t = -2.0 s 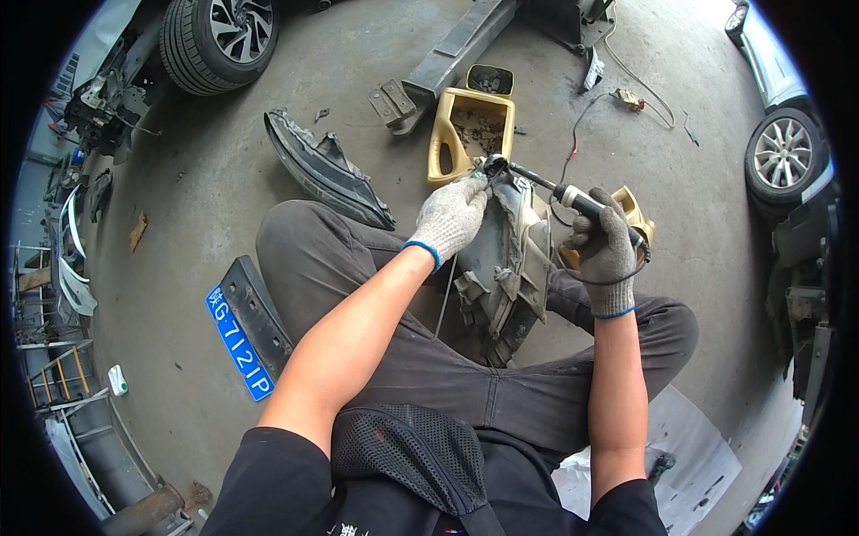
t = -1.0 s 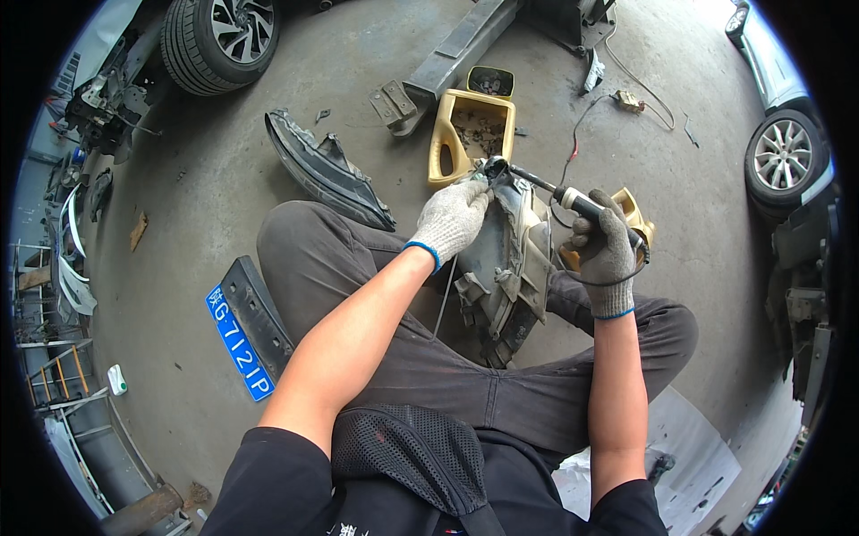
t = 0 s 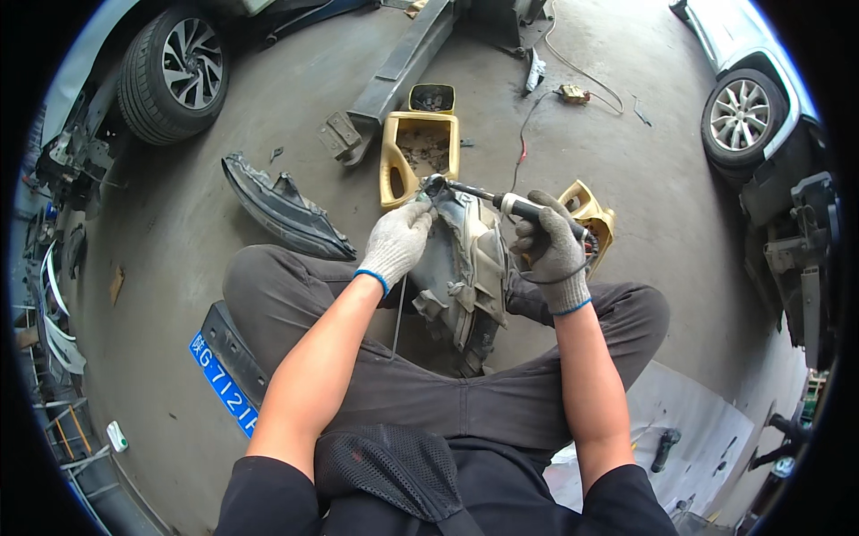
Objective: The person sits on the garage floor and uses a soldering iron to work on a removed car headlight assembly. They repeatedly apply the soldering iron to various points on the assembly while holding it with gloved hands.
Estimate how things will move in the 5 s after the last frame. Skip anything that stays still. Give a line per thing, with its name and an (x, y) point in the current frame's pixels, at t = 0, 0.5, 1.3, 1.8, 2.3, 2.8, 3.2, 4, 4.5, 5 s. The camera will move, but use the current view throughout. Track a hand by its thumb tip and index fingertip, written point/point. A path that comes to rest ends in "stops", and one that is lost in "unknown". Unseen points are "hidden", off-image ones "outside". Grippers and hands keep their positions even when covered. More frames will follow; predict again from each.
black and white soldering iron: (514, 205) (513, 207) (516, 205) (513, 208) (513, 204) (523, 179) (516, 176) (515, 179) stops
long screwdriver with green handle: (404, 284) (402, 281) (401, 279) (401, 281) (401, 278) (393, 273) (390, 262) (391, 267) (393, 274) (393, 275)
right hand: (546, 210)/(532, 193) (543, 211)/(531, 194) (545, 212)/(533, 195) (541, 213)/(529, 197) (541, 210)/(529, 194) (549, 166)/(533, 172) (542, 161)/(525, 167) (543, 166)/(525, 167) (546, 174)/(525, 172) (541, 177)/(524, 172)

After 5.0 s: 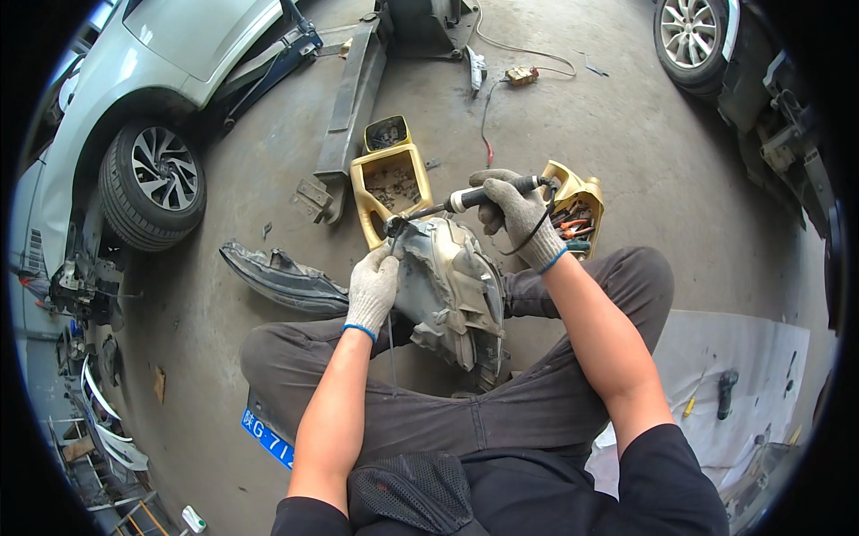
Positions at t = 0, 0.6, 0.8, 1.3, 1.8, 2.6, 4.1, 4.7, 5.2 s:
black and white soldering iron: (464, 200) (465, 200) (465, 201) hidden hidden (466, 200) (468, 200) (488, 203) (487, 221)

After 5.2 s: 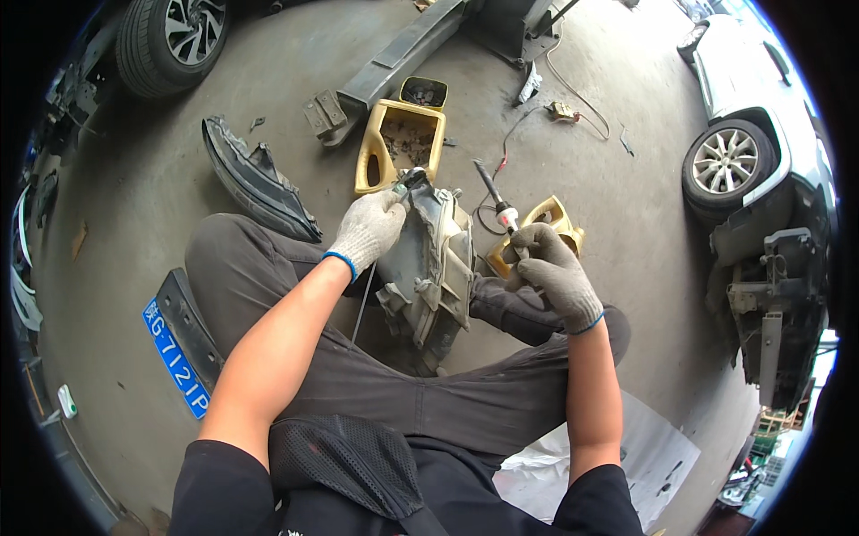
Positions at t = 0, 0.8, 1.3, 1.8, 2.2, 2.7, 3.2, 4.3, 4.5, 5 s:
black and white soldering iron: (507, 218) (483, 228) (483, 227) (486, 222) (489, 220) (488, 220) (485, 222) (513, 223) (517, 228) (491, 228)
right hand: (525, 263)/(514, 234) (495, 252)/(499, 225) (494, 251)/(497, 220) (501, 249)/(502, 212) (505, 247)/(506, 212) (504, 248)/(505, 213) (500, 249)/(502, 214) (533, 269)/(521, 226) (511, 267)/(515, 217) (495, 252)/(503, 218)

